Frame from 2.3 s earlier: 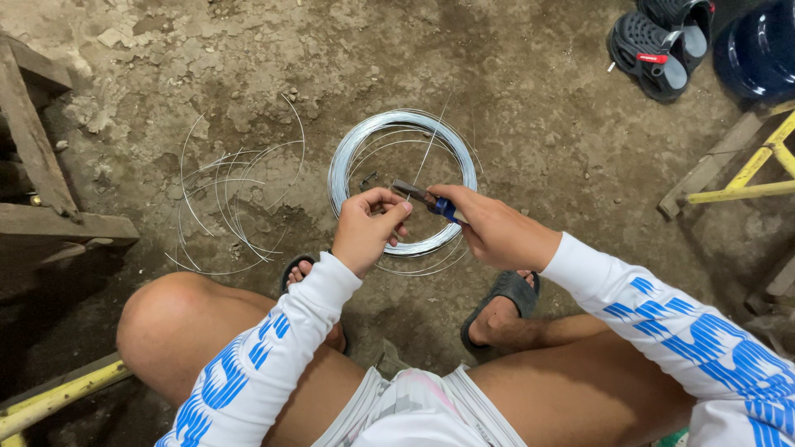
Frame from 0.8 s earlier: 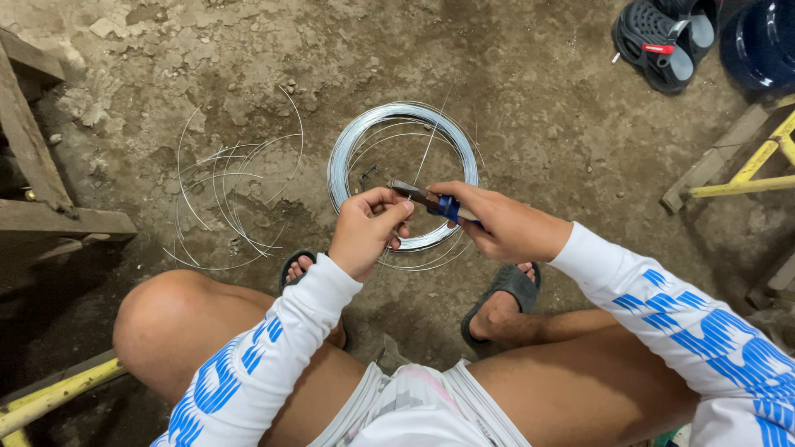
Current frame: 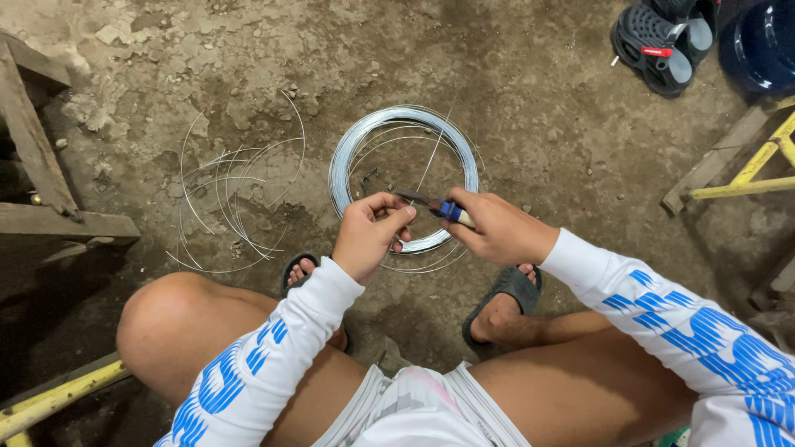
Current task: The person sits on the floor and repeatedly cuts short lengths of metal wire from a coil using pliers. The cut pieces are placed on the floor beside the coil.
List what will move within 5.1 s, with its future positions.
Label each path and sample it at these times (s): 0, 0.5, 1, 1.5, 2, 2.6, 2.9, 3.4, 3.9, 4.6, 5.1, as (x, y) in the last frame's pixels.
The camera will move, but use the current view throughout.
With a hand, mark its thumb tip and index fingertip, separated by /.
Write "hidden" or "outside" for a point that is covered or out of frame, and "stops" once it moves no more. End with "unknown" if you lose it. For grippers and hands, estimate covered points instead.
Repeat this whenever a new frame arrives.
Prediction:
blue-handled pliers: (443, 209) (450, 199) (453, 193) (451, 197) (445, 204) (430, 221) (429, 219) (431, 220) (412, 220) (404, 235) (433, 220)
free strand of silver wire coil: (430, 159) (437, 153) (446, 145) (446, 143) (440, 147) (430, 152) (423, 150) (403, 144) (389, 143) (381, 142) (378, 143)
left hand: (410, 210)/(411, 212) (410, 211)/(412, 210) (406, 208)/(415, 206) (384, 190)/(387, 199) (414, 208)/(407, 179) (409, 201)/(411, 209) (406, 199)/(409, 208) (393, 190)/(393, 197) (383, 182)/(390, 194) (378, 177)/(386, 188) (386, 176)/(390, 174)
right hand: (446, 229)/(449, 213) (451, 218)/(451, 206) (453, 212)/(457, 203) (451, 216)/(456, 206) (450, 224)/(453, 210) (445, 243)/(444, 225) (446, 238)/(445, 222) (455, 245)/(445, 221) (395, 250)/(400, 227) (383, 261)/(392, 249) (409, 247)/(415, 237)

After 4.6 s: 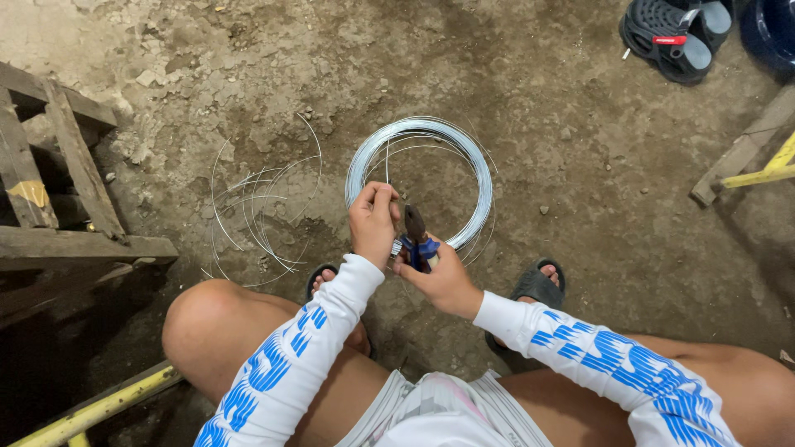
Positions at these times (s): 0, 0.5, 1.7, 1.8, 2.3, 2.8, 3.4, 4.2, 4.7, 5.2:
blue-handled pliers: (419, 243) (446, 228) outside outside (176, 80) (468, 190) (436, 330) stops
free strand of silver wire coil: (388, 155) (384, 157) (399, 161) (404, 161) (405, 159) (405, 156) (400, 159) (398, 157) (382, 161) (372, 155)
short curved piece of wire: hidden (425, 233) hidden hidden hidden (205, 266) stops
left hand: (387, 189)/(395, 199) (394, 187)/(398, 185) (416, 200)/(416, 199) (421, 201)/(420, 200) (423, 194)/(420, 183) (423, 192)/(423, 193) (417, 195)/(416, 194) (390, 212)/(396, 211) (361, 231)/(370, 225) (358, 226)/(367, 220)
right hand: (396, 269)/(404, 256) (421, 254)/(427, 244) (250, 0)/outside (202, 11)/outside (175, 118)/(177, 93) (427, 239)/(414, 218) (442, 268)/(442, 266) (500, 182)/(505, 173) (494, 199)/(488, 188) (483, 206)/(474, 202)

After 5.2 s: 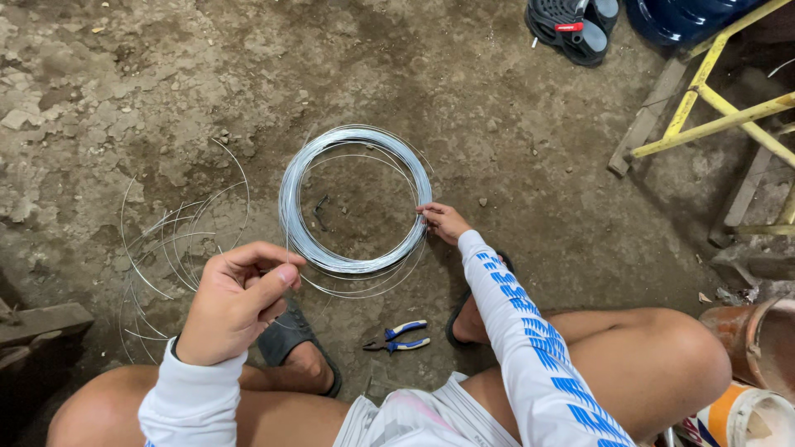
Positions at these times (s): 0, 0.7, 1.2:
free strand of silver wire coil: (288, 192) (284, 176) (286, 179)
left hand: (287, 273)/(296, 264) (284, 257)/(293, 248) (285, 254)/(296, 247)

